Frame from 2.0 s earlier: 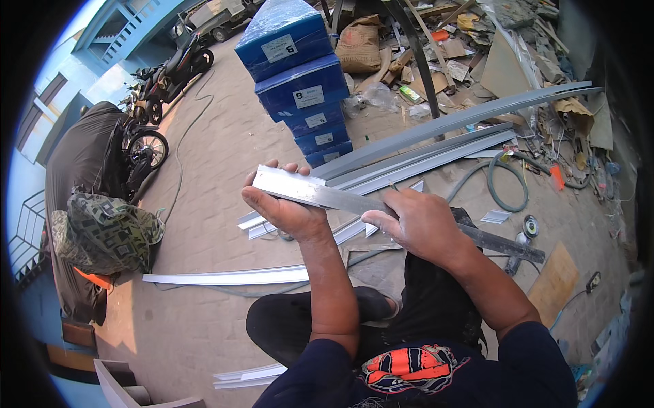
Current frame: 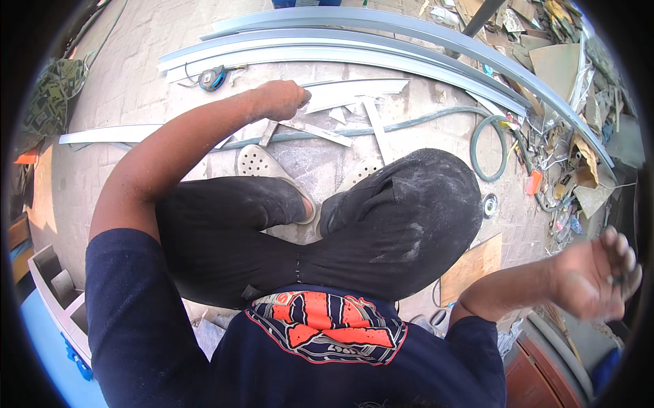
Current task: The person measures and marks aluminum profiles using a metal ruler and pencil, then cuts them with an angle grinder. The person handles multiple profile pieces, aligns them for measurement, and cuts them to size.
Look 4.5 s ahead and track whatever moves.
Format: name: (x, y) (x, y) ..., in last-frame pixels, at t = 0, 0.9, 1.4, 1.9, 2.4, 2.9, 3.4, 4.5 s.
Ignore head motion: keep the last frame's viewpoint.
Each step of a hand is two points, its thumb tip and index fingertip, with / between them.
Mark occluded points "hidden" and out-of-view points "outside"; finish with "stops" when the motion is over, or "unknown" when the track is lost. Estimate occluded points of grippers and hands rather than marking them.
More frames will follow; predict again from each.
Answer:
steel ruler: (319, 133) (386, 130) (417, 126) (417, 126) (417, 126) (417, 126) (393, 127) (408, 135)
short white mitered profile piece: hidden (293, 119) (262, 94) (301, 114) (381, 110) (372, 122) stops
short white mitered profile piece: (462, 169) (462, 169) (462, 169) (445, 169) (414, 119) (377, 112) (370, 101) (343, 66)
left hand: (296, 113)/(297, 101) (319, 104)/(316, 102) (252, 81)/(256, 69) (296, 108)/(296, 92) (366, 107)/(367, 95) (383, 108)/(371, 104) (384, 109)/(367, 98) (325, 43)/(345, 47)

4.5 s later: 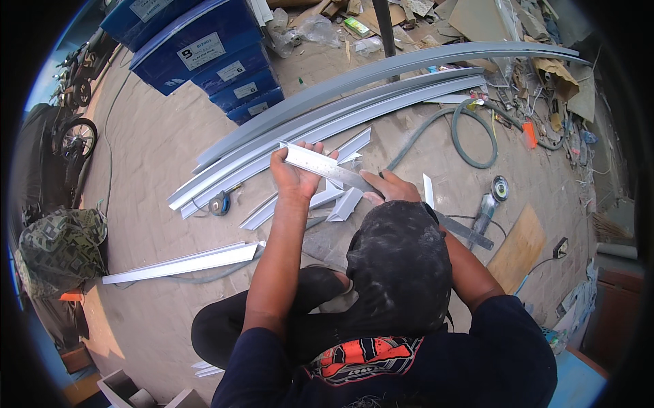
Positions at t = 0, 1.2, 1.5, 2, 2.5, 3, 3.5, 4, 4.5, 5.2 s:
steel ruler: (380, 191) (419, 163) (419, 163) (419, 163) (412, 135) (347, 126) (234, 169) (243, 159) (246, 153) (248, 153)
short white mitered profile piece: (344, 205) (344, 205) (335, 209) (336, 168) stops
short white mitered profile piece: (309, 158) (287, 183) (281, 203) (283, 177) stops
short white profile piece: (325, 197) (325, 197) (325, 197) (349, 197) (321, 170) (190, 153) (111, 218) (131, 204) (146, 188) (156, 183)
small dark pencil: (381, 174) (342, 182) (336, 183) (394, 166) (384, 158) (364, 142) (309, 102) (287, 110) (286, 107) (282, 109)
left hand: (285, 147)/(302, 140) (265, 166)/(279, 168) (265, 186)/(273, 189) (354, 209)/(342, 192) (339, 171)/(326, 170) (207, 129)/(202, 118) (124, 191)/(120, 180) (133, 190)/(130, 182) (143, 182)/(137, 176) (143, 181)/(138, 176)
right hand: (368, 196)/(364, 171) (374, 188)/(374, 174) (338, 200)/(336, 192) (385, 169)/(393, 157) (419, 171)/(429, 155) (379, 140)/(375, 109) (300, 159)/(280, 119) (281, 159)/(261, 123) (278, 152)/(265, 119) (273, 153)/(261, 120)

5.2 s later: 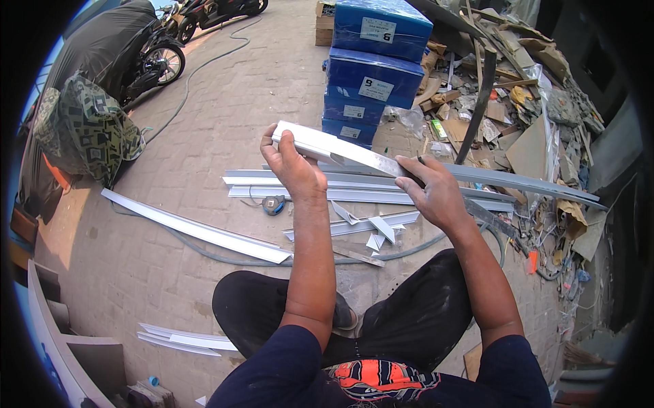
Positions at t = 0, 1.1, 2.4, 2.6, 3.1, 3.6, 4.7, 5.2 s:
steel ruler: (396, 170) (412, 263) (432, 243) (423, 227) (423, 233) (427, 234) (422, 250) (423, 249)
short white profile piece: (307, 142) (354, 195) stops
long white mitered profile: (186, 338) (186, 338) (186, 338) (186, 338) (205, 325) (206, 326) hidden hidden
medium white profile strip: (202, 342) hidden hidden hidden (215, 329) (218, 330) hidden hidden
left hand: (286, 133)/(274, 127) (333, 207)/(317, 203) (259, 215)/(257, 200) (169, 300)/(163, 301) (243, 321)/(226, 322) (233, 328)/(221, 323) (190, 319)/(196, 321) (198, 250)/(179, 254)
right hand: (402, 181)/(403, 158) (426, 291)/(431, 286) (447, 266)/(450, 261) (444, 242)/(446, 233) (438, 244)/(443, 232) (442, 249)/(447, 239) (429, 257)/(431, 251) (422, 261)/(426, 253)

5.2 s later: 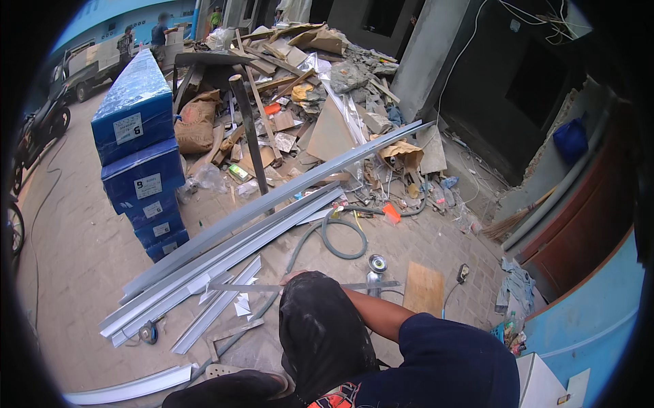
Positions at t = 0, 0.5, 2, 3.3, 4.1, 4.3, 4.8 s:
steel ruler: (276, 289) (293, 248) (315, 184) (288, 201) (272, 173) (286, 174) (288, 171)
long white mitered profile: hidden (178, 241) (315, 215) (274, 227) (261, 210) (262, 218) (262, 220)
left hand: outside (150, 322)/(130, 307) (228, 312)/(215, 307) (237, 261)/(235, 262) (204, 275)/(190, 238) (210, 280)/(195, 245) (205, 285)/(194, 248)
right hand: (286, 296)/(285, 286) (299, 263)/(299, 258) (292, 201)/(300, 200) (276, 207)/(282, 205) (269, 194)/(284, 181) (280, 190)/(292, 179) (282, 191)/(282, 189)

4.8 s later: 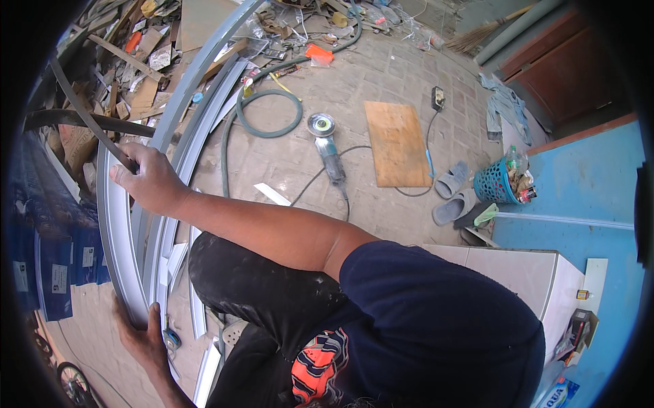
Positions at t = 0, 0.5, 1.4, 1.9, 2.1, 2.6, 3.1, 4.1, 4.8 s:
steel ruler: (107, 143) (167, 111) (168, 115) (165, 123) (208, 87) (130, 248) (131, 307) (159, 282) (140, 304)
long white mitered profile: (118, 233) (133, 227) (114, 228) (111, 218) (122, 233) (123, 295) (118, 320) (144, 291) (142, 281)
small dark pencil: hidden hidden hidden hidden hidden hidden hidden (141, 279) (108, 315)
left hand: (149, 309)/(115, 291) (132, 336)/(134, 335) (100, 351)/(100, 342) (79, 320)/(93, 312) (93, 318)/(94, 305) (100, 342)/(91, 316) (103, 365)/(94, 357) (110, 342)/(106, 337) (108, 340)/(104, 337)
right hand: (117, 171)/(120, 165) (153, 126)/(155, 135) (154, 126)/(155, 136) (145, 143)/(141, 130) (190, 132)/(182, 107) (150, 253)/(124, 223) (154, 287)/(127, 276) (167, 300)/(133, 294) (103, 316)/(94, 300)

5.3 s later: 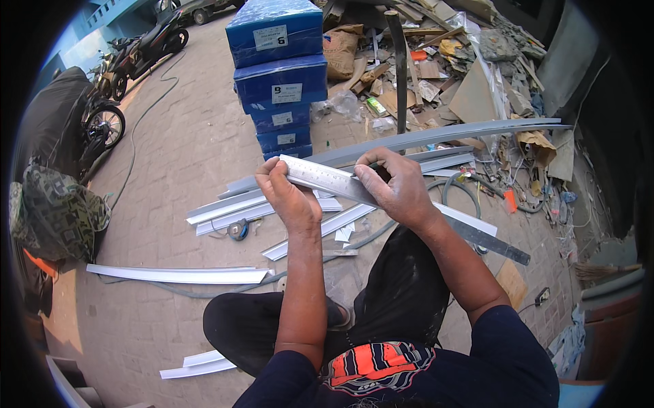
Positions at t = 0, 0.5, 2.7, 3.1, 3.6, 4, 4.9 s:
steel ruler: (373, 195) (373, 195) (406, 202) (402, 198) (398, 196) (396, 203) (385, 216)
long white mitered profile: (373, 189) (373, 188) (382, 186) (381, 182) (386, 185) (377, 192) (323, 249)
left hand: (280, 165)/(275, 159) (280, 165)/(275, 160) (285, 163)/(281, 160) (285, 158)/(280, 155) (286, 160)/(281, 157) (280, 164)/(275, 159) (258, 227)/(245, 234)

